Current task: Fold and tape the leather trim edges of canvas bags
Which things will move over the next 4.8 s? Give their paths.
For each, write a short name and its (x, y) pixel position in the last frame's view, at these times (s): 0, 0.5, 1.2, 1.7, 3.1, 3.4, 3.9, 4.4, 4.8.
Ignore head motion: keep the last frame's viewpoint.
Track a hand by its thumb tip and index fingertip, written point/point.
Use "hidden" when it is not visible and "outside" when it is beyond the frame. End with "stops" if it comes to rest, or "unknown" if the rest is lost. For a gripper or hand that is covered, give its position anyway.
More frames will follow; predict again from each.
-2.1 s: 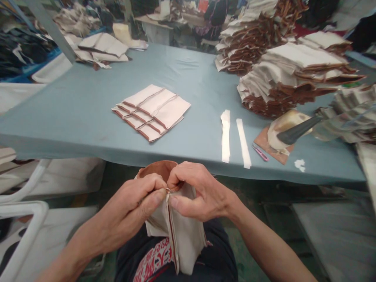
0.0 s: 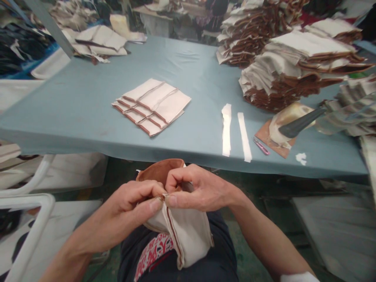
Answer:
cream canvas bag with brown leather trim: (175, 215) (175, 212) (173, 209) (171, 210) (161, 207) (161, 207) (163, 208) (156, 201) (157, 202)
left hand: (163, 199)/(160, 216) (164, 195)/(163, 213) (164, 191)/(159, 206) (167, 199)/(161, 209) (162, 200)/(167, 210) (162, 200)/(159, 212) (161, 193)/(155, 208) (169, 199)/(166, 206) (161, 202)/(169, 209)
right hand: (159, 211)/(177, 202) (171, 196)/(185, 195) (167, 190)/(178, 191) (163, 192)/(173, 192) (167, 198)/(175, 200) (164, 198)/(172, 201) (163, 193)/(173, 196) (161, 194)/(174, 196) (169, 199)/(173, 198)

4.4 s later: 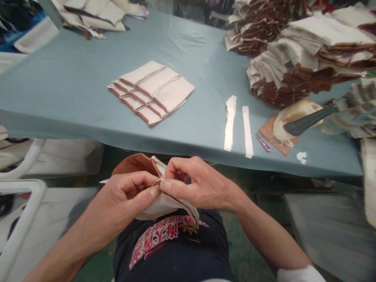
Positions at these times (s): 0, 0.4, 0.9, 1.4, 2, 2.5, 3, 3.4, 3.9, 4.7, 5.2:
cream canvas bag with brown leather trim: (154, 194) (155, 195) (158, 196) (161, 196) (157, 195) (160, 197) (152, 184) (151, 190) (136, 206) (143, 217) (154, 217)
left hand: (167, 193)/(165, 199) (159, 195)/(167, 202) (159, 195)/(164, 207) (157, 184)/(149, 210) (159, 183)/(160, 209) (165, 198)/(166, 210) (163, 181)/(166, 188) (154, 182)/(160, 190) (141, 192)/(147, 204) (130, 205)/(140, 216) unknown
right hand: (160, 187)/(174, 189) (167, 192)/(172, 192) (163, 191)/(174, 194) (160, 194)/(172, 195) (165, 186)/(174, 189) (158, 199)/(175, 197) (167, 185)/(171, 181) (173, 191)/(168, 188) (158, 197)/(152, 182) (144, 203)/(151, 202) (146, 190)/(160, 190)

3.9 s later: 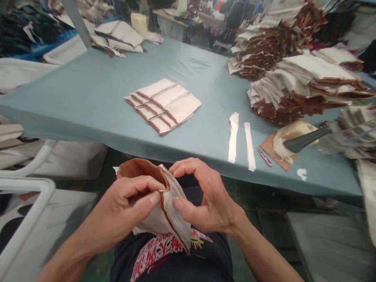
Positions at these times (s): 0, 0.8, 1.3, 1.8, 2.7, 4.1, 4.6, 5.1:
cream canvas bag with brown leather trim: (156, 206) (160, 217) (168, 220) (171, 214) (179, 201) (164, 217) stops
left hand: (160, 194)/(163, 205) (150, 205)/(157, 217) unknown
right hand: (175, 199)/(172, 184) (162, 204)/(166, 205) (161, 193)/(174, 194) (166, 190)/(175, 193) (173, 190)/(178, 193) (153, 214)/(167, 211) (159, 204)/(165, 208) (159, 206)/(172, 210)

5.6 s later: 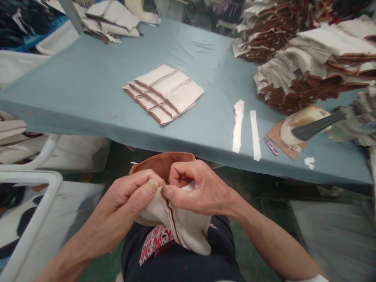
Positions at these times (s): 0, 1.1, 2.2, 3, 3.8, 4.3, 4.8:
cream canvas bag with brown leather trim: (171, 204) (181, 199) (177, 199) (177, 195) (183, 191) (178, 193) (175, 198)
left hand: (161, 183)/(156, 206) (160, 179)/(166, 187) (163, 180)/(162, 191) (152, 179)/(160, 187) unknown
right hand: (164, 194)/(180, 193) (171, 185)/(185, 189) (167, 184)/(178, 187) (170, 186)/(181, 185) (165, 178)/(182, 188) (160, 179)/(186, 192) (159, 195)/(184, 195)

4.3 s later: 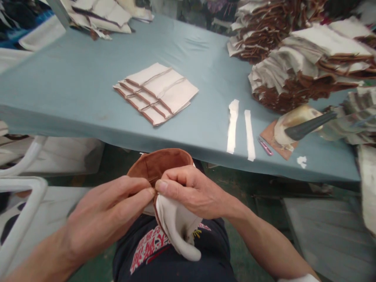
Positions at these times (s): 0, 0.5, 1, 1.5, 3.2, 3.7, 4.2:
cream canvas bag with brown leather trim: (166, 201) (163, 207) (153, 216) (145, 223) (168, 173) (171, 178) (171, 199)
left hand: (143, 194)/(153, 197) (146, 189)/(147, 200) (134, 199)/(138, 201) (137, 184)/(139, 202) (170, 201)/(141, 205) (193, 206)/(161, 217) unknown
right hand: (143, 190)/(175, 200) (144, 206)/(173, 203) (157, 197)/(160, 206) (142, 206)/(151, 213) unknown

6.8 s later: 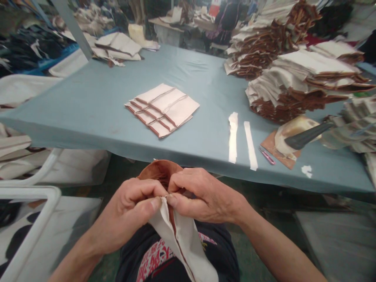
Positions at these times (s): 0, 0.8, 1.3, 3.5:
cream canvas bag with brown leather trim: (175, 222) (174, 226) (173, 207) (200, 176)
left hand: (162, 197)/(162, 218) (168, 203)/(158, 224) (161, 180)/(157, 204) (210, 172)/(204, 184)
right hand: (166, 197)/(182, 204) (162, 202)/(178, 205) (164, 174)/(168, 177) (226, 162)/(227, 156)

